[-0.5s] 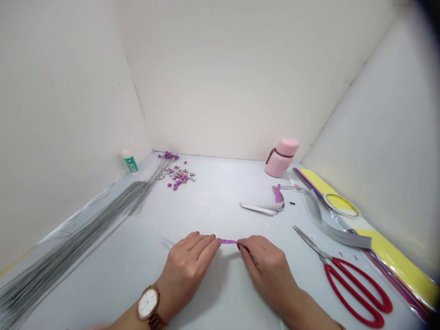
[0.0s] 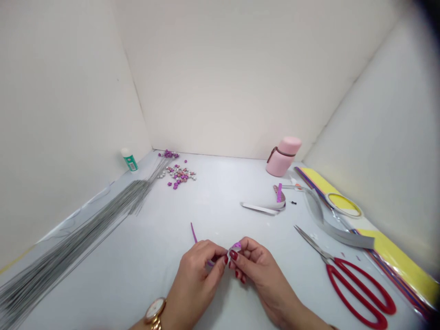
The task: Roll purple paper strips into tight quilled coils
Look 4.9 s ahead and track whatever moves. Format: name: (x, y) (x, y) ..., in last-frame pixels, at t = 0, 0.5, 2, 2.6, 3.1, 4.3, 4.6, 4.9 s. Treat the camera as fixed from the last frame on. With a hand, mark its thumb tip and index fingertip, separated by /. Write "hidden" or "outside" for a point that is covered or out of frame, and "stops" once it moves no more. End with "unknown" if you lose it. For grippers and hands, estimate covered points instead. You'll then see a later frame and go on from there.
purple paper strip with white back: (234, 249) (223, 250) (222, 255) (230, 256) (228, 255) (243, 247) (249, 245) (242, 243)
left hand: (224, 259)/(232, 264) (221, 243)/(221, 258) (216, 244)/(216, 255) (226, 257)/(227, 270) (223, 257)/(225, 266) (231, 270)/(235, 286) (227, 266)/(231, 279) (229, 261)/(234, 280)
right hand: (233, 249)/(237, 256) (224, 263)/(224, 260) (232, 261)/(228, 264) (228, 256)/(226, 252) (230, 258)/(224, 251) (233, 250)/(232, 268) (238, 244)/(233, 257) (236, 240)/(233, 257)

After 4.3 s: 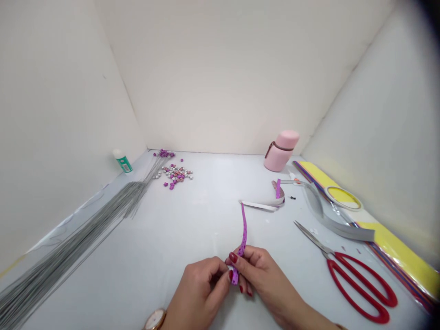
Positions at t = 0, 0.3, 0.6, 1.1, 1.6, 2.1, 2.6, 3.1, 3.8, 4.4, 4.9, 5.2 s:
purple paper strip with white back: (241, 247) (247, 245) (241, 244) (229, 222) (220, 210) (222, 215) (221, 212) (224, 208) (220, 212) (222, 211) (217, 211) (205, 209)
left hand: (229, 272)/(235, 288) (225, 269)/(230, 281) (227, 263)/(233, 283) (215, 239)/(222, 246) (212, 227)/(214, 235) (213, 231)/(217, 239) (209, 234)/(218, 235) (216, 231)/(219, 232) (214, 230)/(218, 233) (212, 233)/(217, 236) (219, 232)/(218, 238) (213, 227)/(214, 231)
right hand: (232, 252)/(231, 270) (237, 245)/(232, 258) (234, 242)/(231, 258) (223, 220)/(225, 238) (216, 215)/(219, 229) (218, 220)/(221, 234) (217, 218)/(219, 233) (219, 218)/(222, 233) (217, 218)/(219, 233) (218, 218)/(219, 235) (215, 219)/(217, 235) (214, 221)/(216, 233)

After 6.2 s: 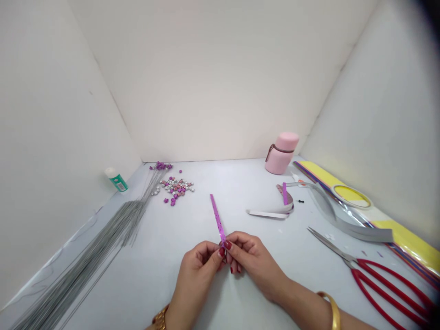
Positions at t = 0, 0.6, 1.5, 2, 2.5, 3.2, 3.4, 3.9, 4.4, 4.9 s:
purple paper strip with white back: (220, 227) (218, 229) (221, 234) (218, 250) (222, 254) (222, 249) (213, 274) (219, 278) (223, 278) (216, 278)
left hand: (225, 249)/(226, 259) (223, 255)/(230, 263) (218, 254)/(223, 232) (221, 255)/(225, 250) (225, 252)/(221, 259) (223, 253)/(230, 249) (224, 250)/(227, 247) (225, 253)/(227, 257) (222, 249)/(223, 250) (223, 251)/(226, 256)

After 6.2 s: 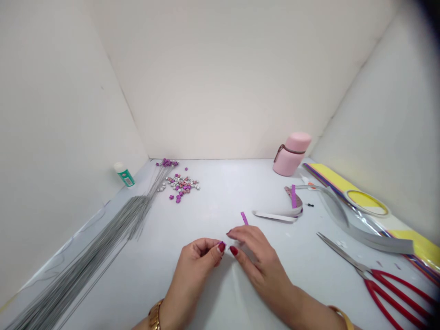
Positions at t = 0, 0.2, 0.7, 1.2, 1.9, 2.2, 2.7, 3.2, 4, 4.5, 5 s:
purple paper strip with white back: (224, 245) (234, 252) (242, 281) (256, 288) (252, 292) (256, 305) (256, 300) (245, 283) stops
left hand: (225, 245)/(225, 255) (225, 245)/(226, 256) (223, 242)/(227, 255) (224, 245)/(227, 244) (221, 250)/(225, 251) (219, 255)/(227, 252) (227, 249)/(228, 244) (226, 246)/(228, 250) (224, 247)/(230, 247) (226, 246)/(228, 251) (224, 247)/(227, 253)
right hand: (237, 249)/(229, 243) (229, 253)/(228, 262) (230, 249)/(230, 260) (229, 249)/(228, 262) (228, 248)/(226, 260) (230, 248)/(222, 255) (230, 247)/(223, 255) (228, 251)/(225, 266) (232, 247)/(226, 263) (230, 249)/(228, 262) (229, 251)/(228, 264)

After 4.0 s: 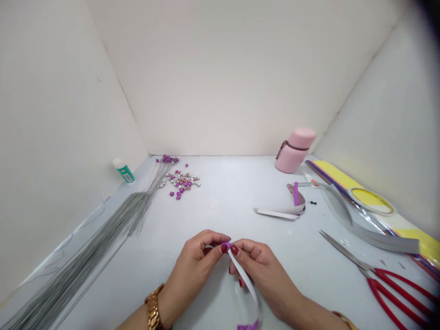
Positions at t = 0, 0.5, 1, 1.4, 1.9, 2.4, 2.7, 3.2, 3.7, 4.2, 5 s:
purple paper strip with white back: (246, 280) (245, 277) (246, 279) (239, 285) (242, 284) (240, 284) (240, 282) (238, 282) (238, 285) (233, 279) (242, 271)
left hand: (225, 245)/(231, 244) (227, 244)/(230, 249) (225, 245)/(229, 251) (223, 254)/(233, 253) (226, 246)/(230, 248) (222, 248)/(229, 249) (224, 251)/(232, 246) (228, 245)/(229, 250) (225, 244)/(227, 251) (224, 255)/(234, 250) (225, 245)/(226, 247)
right hand: (234, 245)/(227, 261) (231, 247)/(229, 260) (230, 249)/(229, 262) (231, 247)/(225, 255) (229, 249)/(225, 255) (229, 249)/(226, 261) (232, 244)/(225, 251) (228, 249)/(227, 262) (227, 253)/(228, 266) (233, 242)/(227, 256) (229, 246)/(226, 260)

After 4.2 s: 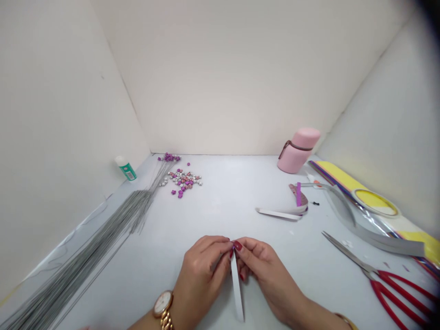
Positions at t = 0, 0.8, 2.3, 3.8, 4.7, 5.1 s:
purple paper strip with white back: (236, 278) (244, 270) (238, 273) (230, 249) (230, 249) (236, 263)
left hand: (226, 254)/(237, 249) (227, 244)/(229, 246) (225, 245)/(228, 246) (227, 242)/(228, 244) (228, 241)/(229, 245) (226, 251)/(236, 249)
right hand: (235, 241)/(229, 255) (232, 245)/(229, 259) (231, 248)/(230, 259) (228, 250)/(230, 257) (230, 250)/(231, 264) (236, 241)/(231, 257)

